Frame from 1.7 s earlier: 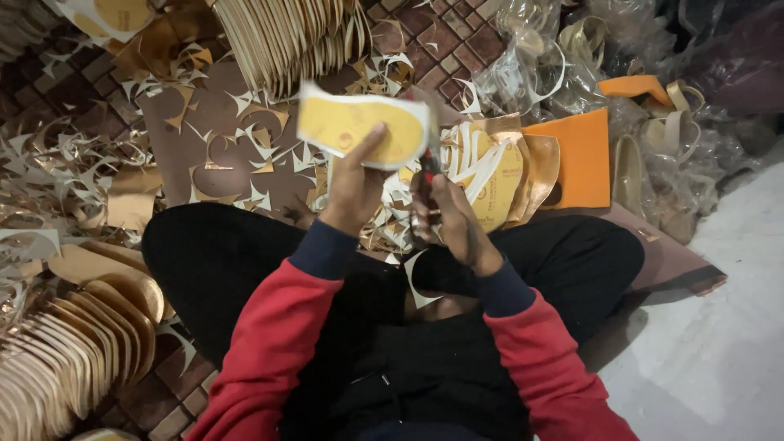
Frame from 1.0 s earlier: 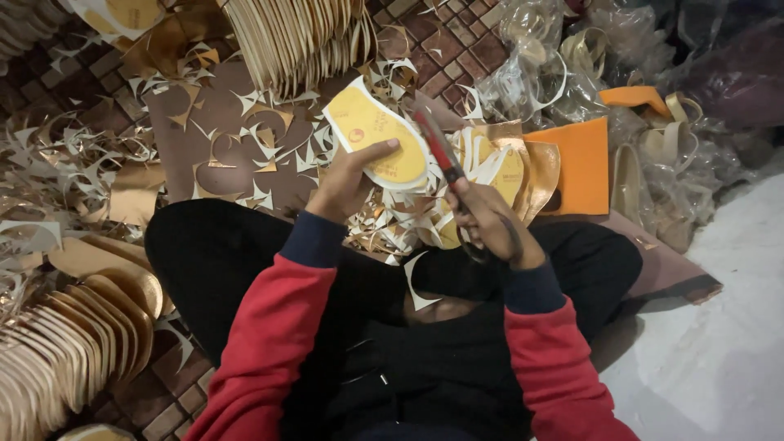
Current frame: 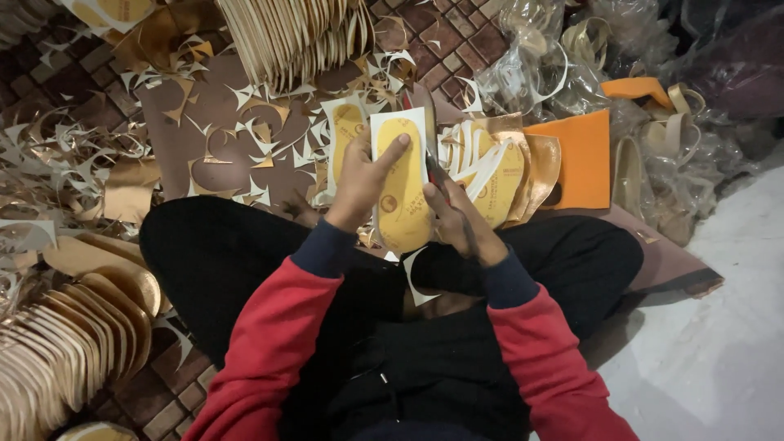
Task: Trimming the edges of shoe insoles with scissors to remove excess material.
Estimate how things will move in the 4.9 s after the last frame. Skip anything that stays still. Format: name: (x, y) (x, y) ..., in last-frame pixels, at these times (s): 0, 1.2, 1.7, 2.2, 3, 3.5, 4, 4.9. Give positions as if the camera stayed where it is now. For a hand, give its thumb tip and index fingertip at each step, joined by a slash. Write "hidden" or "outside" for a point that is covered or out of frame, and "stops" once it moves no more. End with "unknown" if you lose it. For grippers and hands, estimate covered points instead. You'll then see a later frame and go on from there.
red-handled scissors: (434, 165) (437, 166) (448, 180) (447, 178) (429, 174) (428, 170) (436, 167) (475, 154)
yellow insole with white edge: (402, 181) (395, 188) (385, 205) (387, 212) (360, 110) (358, 123) (367, 117) (427, 147)
left hand: (410, 134)/(402, 132) (417, 144)/(408, 146) (421, 176)/(413, 177) (422, 185)/(414, 185) (386, 119)/(379, 110) (396, 130)/(386, 122) (405, 135)/(391, 125) (442, 205)/(435, 182)
right hand: (407, 182)/(402, 159) (439, 178)/(423, 205) (455, 194)/(454, 223) (458, 186)/(453, 215) (422, 207)/(402, 194) (414, 196)/(403, 192) (441, 177)/(417, 203) (438, 163)/(446, 162)

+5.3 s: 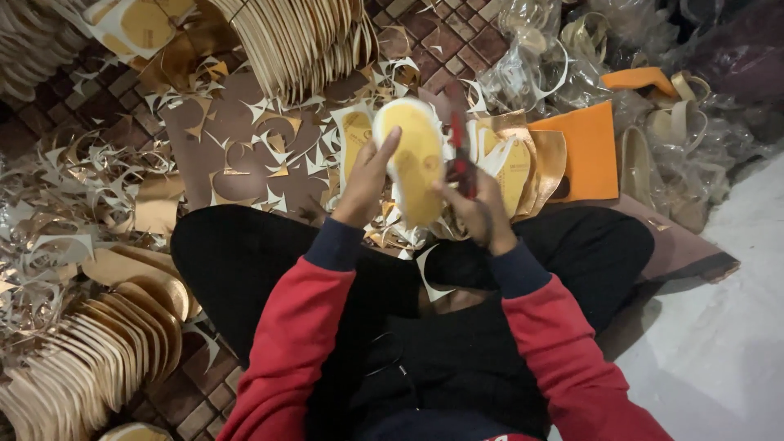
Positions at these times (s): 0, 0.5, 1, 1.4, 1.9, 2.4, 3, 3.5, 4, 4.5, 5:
red-handled scissors: (461, 157) (547, 159) (464, 162) (456, 164) (441, 174) (444, 173) (447, 174) (457, 168) (435, 171) (447, 163) (448, 168)
yellow insole with white edge: (414, 159) (494, 173) (504, 169) stops
yellow insole with white edge: (355, 137) (357, 139) (428, 145) (418, 141) (385, 155) (404, 181) (404, 192) (387, 178) (365, 148) (380, 145) (380, 131)
left hand: (406, 127)/(400, 129) (361, 163)/(340, 139) (462, 201)/(413, 128) (445, 202)/(408, 133) (383, 130)/(382, 130) (413, 150)/(409, 145) (428, 160)/(421, 159) (403, 152)/(426, 156) (392, 138)/(390, 130) (407, 147)/(402, 137) (409, 144)/(397, 131)
right hand: (422, 181)/(436, 173) (508, 183)/(535, 164) (439, 175)/(440, 169) (437, 194)/(436, 198) (430, 197)/(431, 199) (437, 191)/(423, 181) (442, 182)/(421, 189) (448, 183)/(443, 197) (424, 191)/(426, 209) (445, 169)/(412, 183) (451, 182)/(436, 200)

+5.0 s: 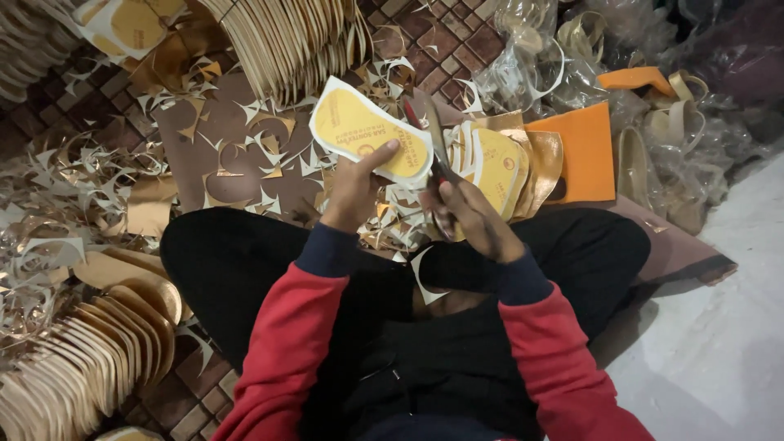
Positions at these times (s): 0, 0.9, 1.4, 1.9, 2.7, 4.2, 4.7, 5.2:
red-handled scissors: (440, 169) (456, 159) (439, 172) (439, 169) (459, 169) (448, 173) (559, 145) (535, 158)
yellow insole with white edge: (371, 132) (390, 136) (392, 175) (398, 179) (370, 179) (383, 146) (511, 168) (504, 176)
left hand: (400, 146)/(389, 132) (432, 173)/(416, 147) (403, 142)/(388, 145) (416, 144)/(403, 149) (403, 159)/(399, 154) (419, 159)/(409, 137) (481, 206)/(467, 171) (402, 163)/(381, 161)
right hand: (443, 184)/(429, 202) (439, 184)/(440, 182) (428, 196)/(415, 171) (439, 182)/(421, 204) (468, 185)/(462, 212) (445, 185)/(441, 211) (516, 162)/(535, 160) (502, 167)/(514, 166)

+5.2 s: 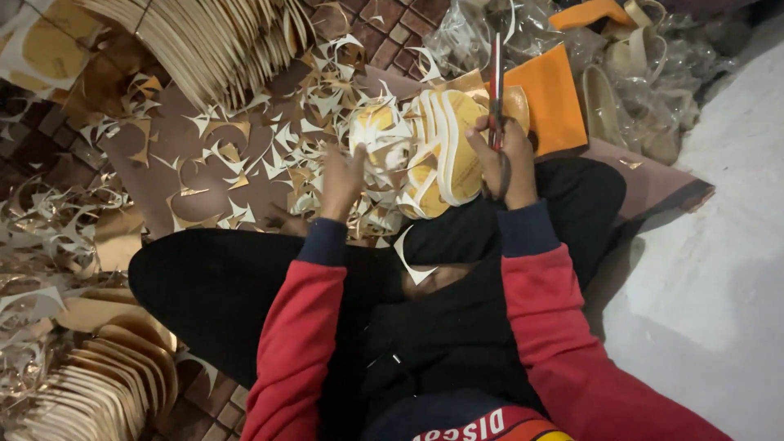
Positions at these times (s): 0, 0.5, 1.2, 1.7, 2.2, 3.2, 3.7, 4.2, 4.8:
red-handled scissors: (496, 116) (482, 116) (471, 114) (415, 151) (399, 157) (407, 150) (396, 149) (393, 150) (408, 156)
yellow insole with white edge: (375, 129) (364, 120) (324, 102) (378, 168) (352, 156) (368, 177) (312, 126) (320, 130) (338, 135)
left hand: (364, 146)/(344, 148) (385, 153)/(357, 145) (313, 131)/(304, 109) (374, 137)/(376, 128) (350, 124)/(347, 132) (381, 150)/(374, 145) (368, 123)/(346, 100) (341, 117)/(329, 109) (366, 137)/(358, 124)
right hand: (465, 132)/(478, 128) (457, 132)/(468, 129) (447, 135)/(452, 130) (397, 184)/(403, 182) (391, 192)/(386, 174) (403, 160)/(405, 191) (392, 179)/(402, 199) (398, 166)/(397, 195) (416, 171)/(423, 200)

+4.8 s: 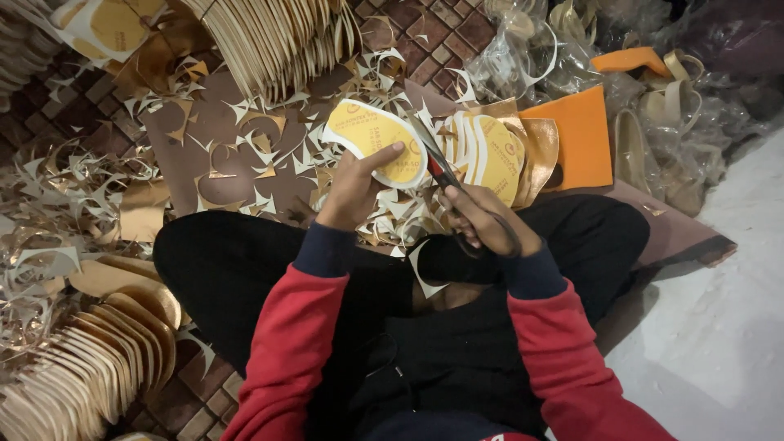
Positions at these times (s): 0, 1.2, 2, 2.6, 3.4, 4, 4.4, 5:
red-handled scissors: (442, 172) (447, 169) (429, 170) (433, 169) (470, 153) (427, 174) (432, 162) (446, 173)
yellow insole with white edge: (376, 142) (405, 162) (394, 185) (397, 190) (400, 140) (353, 127) (366, 135) (388, 134)
left hand: (404, 147)/(395, 134) (443, 194)/(426, 172) (410, 150)/(399, 153) (420, 161)/(407, 164) (387, 130)/(371, 116) (393, 127)/(379, 115) (400, 130)/(380, 119) (420, 147)/(410, 142)
right hand: (449, 187)/(450, 216) (441, 180)/(446, 204) (419, 193)/(416, 199) (427, 185)/(412, 202) (473, 168)/(454, 178) (414, 199)/(406, 191) (435, 179)/(417, 201) (440, 187)/(445, 209)

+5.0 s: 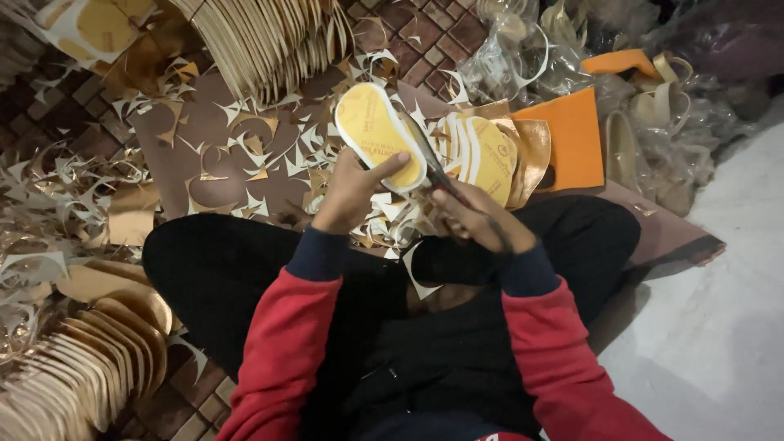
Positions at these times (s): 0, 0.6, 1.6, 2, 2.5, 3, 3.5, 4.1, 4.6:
red-handled scissors: (439, 175) (439, 175) (535, 146) (512, 147) (471, 157) (445, 168) (435, 171) (422, 174) (426, 168)
yellow insole with white edge: (380, 137) (379, 134) (501, 164) (482, 163) stops
yellow insole with white edge: (381, 180) (381, 180) (381, 180) (396, 145) (381, 126) (396, 171) (390, 179) (393, 185) (392, 189)
left hand: (413, 150)/(403, 144) (393, 135)/(392, 134) (392, 156)/(382, 137) (390, 166)/(371, 143) (378, 138)/(350, 106) (396, 149)/(390, 128) (393, 142)/(386, 133) (398, 143)/(389, 137) (405, 151)/(398, 141)
right hand: (433, 190)/(438, 211) (436, 189)/(445, 215) (515, 164)/(521, 160) (486, 162)/(495, 159) (449, 172)/(454, 165) (427, 187)/(427, 186) (416, 194)/(418, 195) (402, 193)/(394, 174) (428, 176)/(415, 205)

